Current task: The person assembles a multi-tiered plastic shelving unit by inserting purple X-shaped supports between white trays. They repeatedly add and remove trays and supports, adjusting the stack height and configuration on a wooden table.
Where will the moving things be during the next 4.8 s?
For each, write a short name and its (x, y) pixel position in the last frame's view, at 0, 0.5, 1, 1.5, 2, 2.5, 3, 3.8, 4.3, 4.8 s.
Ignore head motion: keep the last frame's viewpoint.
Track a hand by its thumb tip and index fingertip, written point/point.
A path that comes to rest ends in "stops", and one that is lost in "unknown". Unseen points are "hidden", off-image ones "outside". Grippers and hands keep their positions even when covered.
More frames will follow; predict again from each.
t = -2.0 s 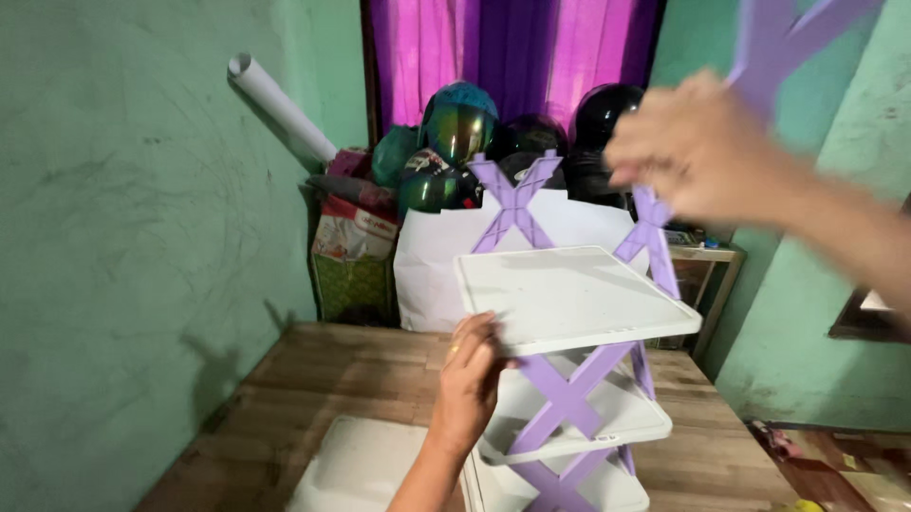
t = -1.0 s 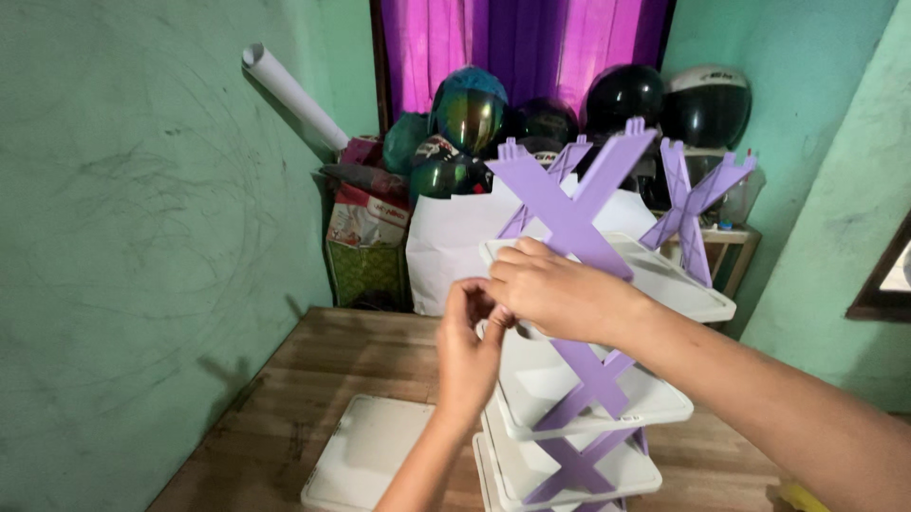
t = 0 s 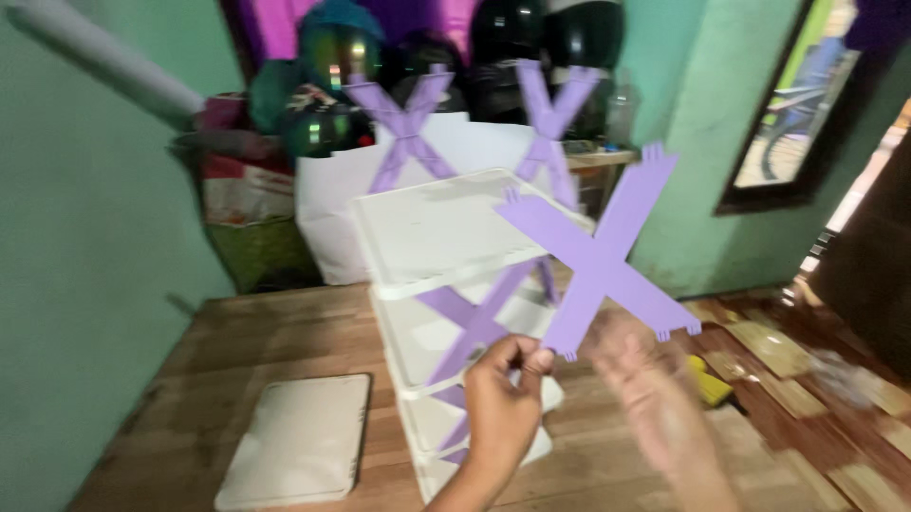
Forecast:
purple X-shaped support: (599, 265) (644, 359) (620, 370) (595, 385) stops
white and purple tiered shelving unit: (463, 327) (463, 327) (463, 327) (463, 327) (463, 327) (463, 327) (463, 327) (471, 330) (466, 321) (486, 329)
left hand: (546, 348)/(546, 359) (607, 404)/(612, 409) (586, 406)/(594, 409) (577, 417)/(579, 416) (570, 424)/(569, 417) (576, 423)/(582, 423) (430, 357)/(437, 350) (394, 341)/(391, 346) (442, 357)/(431, 368) (529, 401)/(533, 389)
right hand: (637, 343)/(637, 323) (634, 385)/(628, 377) (610, 387)/(608, 380) (587, 397)/(586, 387) (597, 408)/(598, 388) (597, 379)/(592, 349) (546, 343)/(537, 326) (465, 370)/(510, 329) (479, 342)/(536, 287) (548, 283)/(561, 264)

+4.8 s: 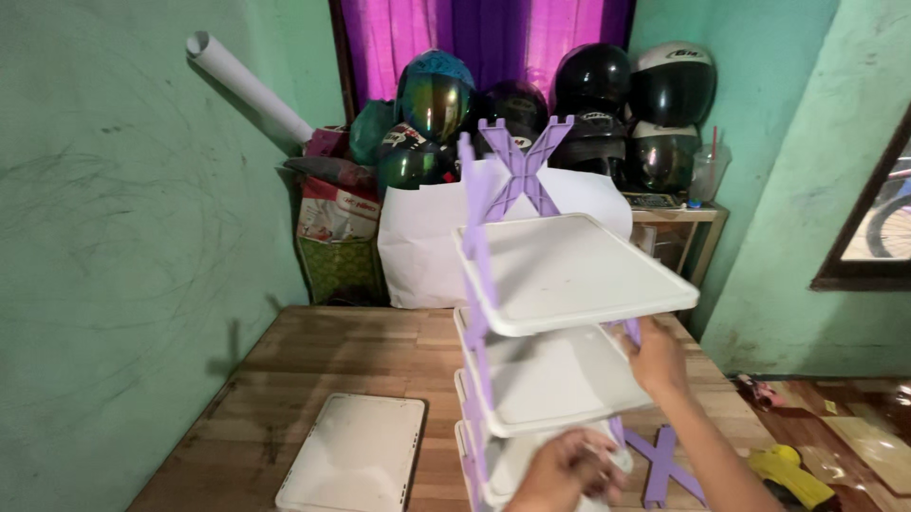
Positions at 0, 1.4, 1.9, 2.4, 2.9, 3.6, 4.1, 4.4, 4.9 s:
purple X-shaped support: (477, 213) (569, 225) (564, 219) (565, 221) (569, 219) (562, 219) (562, 208) (569, 209) (730, 234)
white and purple tiered shelving unit: (558, 377) (543, 353) (536, 342) (536, 342) (536, 342) (536, 342) (536, 342) (536, 342) (553, 342)
left hand: (602, 459)/(608, 447) (498, 275)/(494, 258) (522, 254)/(514, 253) (515, 252)/(512, 256) (516, 245)/(510, 251) (535, 245)/(525, 256) (540, 236)/(533, 250) (537, 231)/(539, 243) (582, 289)/(576, 272)
right hand: (625, 339)/(640, 321) (598, 293)/(595, 287) (583, 263)/(597, 268) (589, 258)/(597, 265) (590, 258)/(599, 269) (589, 268)/(601, 276) (601, 248)/(604, 257) (604, 253)/(603, 256) (728, 295)/(706, 307)

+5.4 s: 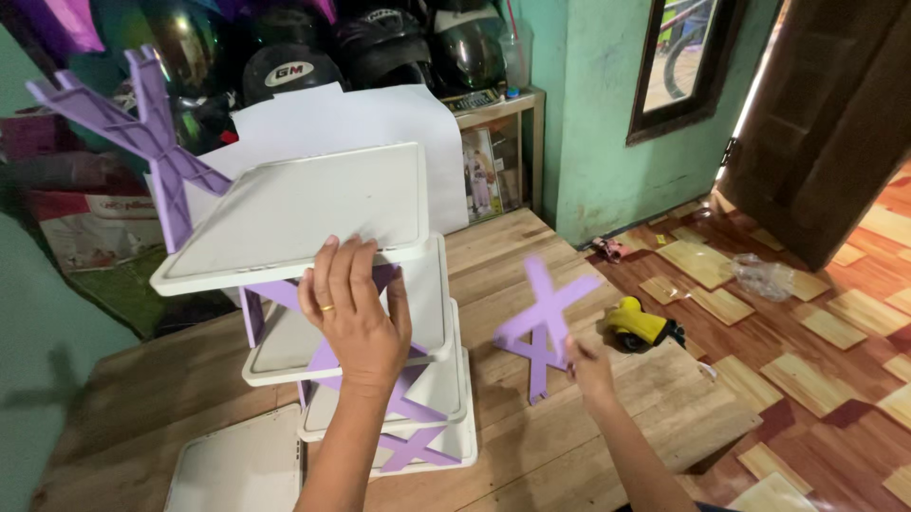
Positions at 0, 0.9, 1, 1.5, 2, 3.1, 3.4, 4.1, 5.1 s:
purple X-shaped support: (549, 307) (522, 366) (522, 366) (506, 383) stops
purple X-shaped support: (164, 154) (164, 154) (164, 154) (164, 154) (164, 154) (164, 154) (164, 154) (259, 182) (277, 184)
white and purple tiered shelving unit: (349, 327) (344, 328) (340, 333) (330, 332) (333, 335) (357, 331) (345, 345) (343, 335) (343, 335)
left hand: (392, 278)/(369, 243) (379, 281)/(373, 242) (377, 283)/(373, 243) (368, 292)/(363, 244) (375, 308)/(356, 250) (272, 327)/(268, 293) (383, 314)/(383, 281) (151, 277)/(82, 251) (193, 261)/(194, 269)
right hand: (570, 339)/(564, 351) (540, 384)/(545, 376) (538, 385)/(543, 375) (500, 326)/(502, 310) (364, 268)/(356, 240) (416, 248)/(439, 174) (432, 197)/(417, 174) (320, 238)/(323, 224) (313, 244)/(334, 242)

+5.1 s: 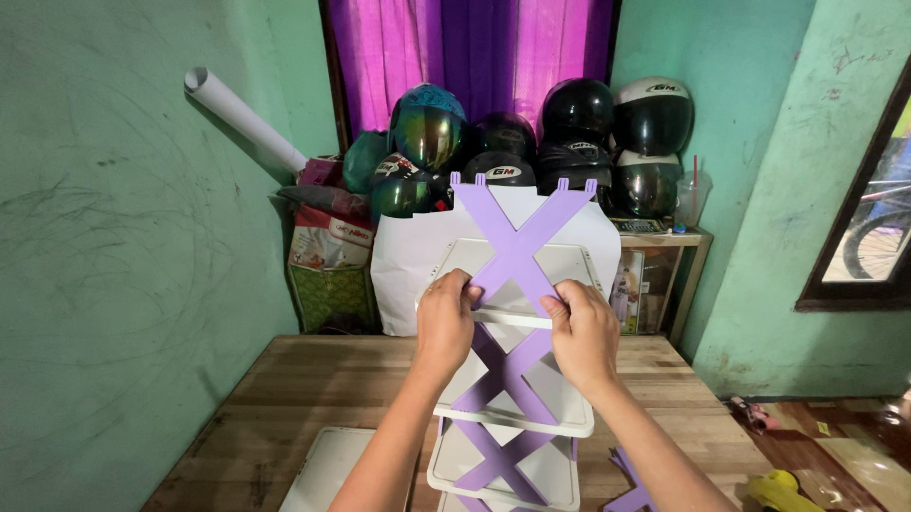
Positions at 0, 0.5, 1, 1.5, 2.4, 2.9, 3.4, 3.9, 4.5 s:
purple X-shaped support: (515, 252) (506, 240) (531, 238) (699, 294) (667, 478) (658, 486) stops
left hand: (471, 285)/(468, 291) (471, 282)/(464, 291) (493, 274)/(487, 281) (632, 350)/(632, 333) (632, 508)/(634, 492) (619, 507)/(618, 500) (628, 493)/(630, 485) (657, 461)/(656, 448) (505, 386)/(505, 372)
right hand: (544, 298)/(557, 301) (553, 276)/(554, 286) (565, 280)/(570, 274) (730, 354)/(717, 350) outside/(691, 506) outside (715, 503)/(705, 488) (693, 445)/(683, 429) (574, 405)/(564, 387)

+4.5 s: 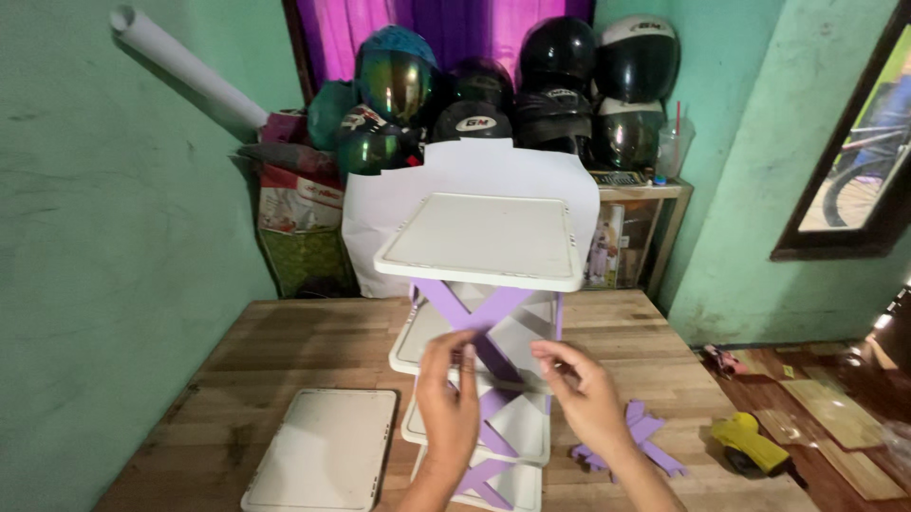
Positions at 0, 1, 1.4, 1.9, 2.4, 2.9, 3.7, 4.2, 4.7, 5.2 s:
white and purple tiered shelving unit: (480, 348) (491, 348) (490, 347) (494, 339) stops
left hand: (470, 349)/(470, 335) (449, 326)/(452, 307) (412, 311)/(449, 296) (399, 301)/(461, 292) (400, 299)/(467, 298) (402, 301)/(469, 302) (401, 301)/(467, 301) (401, 302)/(462, 297) (404, 298)/(461, 295) (394, 296)/(466, 303)
right hand: (543, 364)/(534, 346) (579, 291)/(523, 285) (578, 297)/(516, 297) (589, 301)/(524, 314) (593, 295)/(527, 316) (596, 298)/(526, 314) (606, 296)/(526, 313) (603, 293)/(525, 316) (608, 295)/(530, 316) (606, 292)/(531, 322)

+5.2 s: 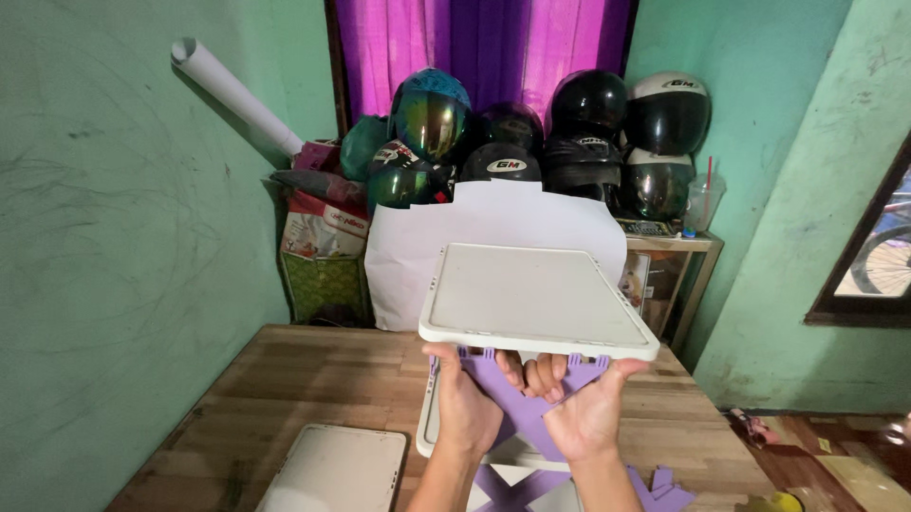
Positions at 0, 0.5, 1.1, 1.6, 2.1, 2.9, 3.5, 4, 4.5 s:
white and purple tiered shelving unit: (527, 394) (523, 392) (502, 393) (516, 405) (525, 406) (530, 389) (530, 390) (528, 398) (527, 401)
left hand: (424, 342)/(499, 355) (421, 352)/(428, 352) (451, 413)/(437, 398) (450, 388)/(424, 367) (442, 374)/(474, 359) (429, 344)/(498, 348) (429, 343)/(483, 329) (427, 351)/(486, 352) (416, 345)/(482, 344)
right hand: (650, 355)/(567, 381) (490, 426)/(575, 388) (534, 408)/(602, 346) (597, 377)/(611, 332) (589, 387)/(600, 363) (490, 378)/(521, 348) (478, 359)/(493, 336) (509, 396)/(520, 364) (633, 348)/(554, 342)

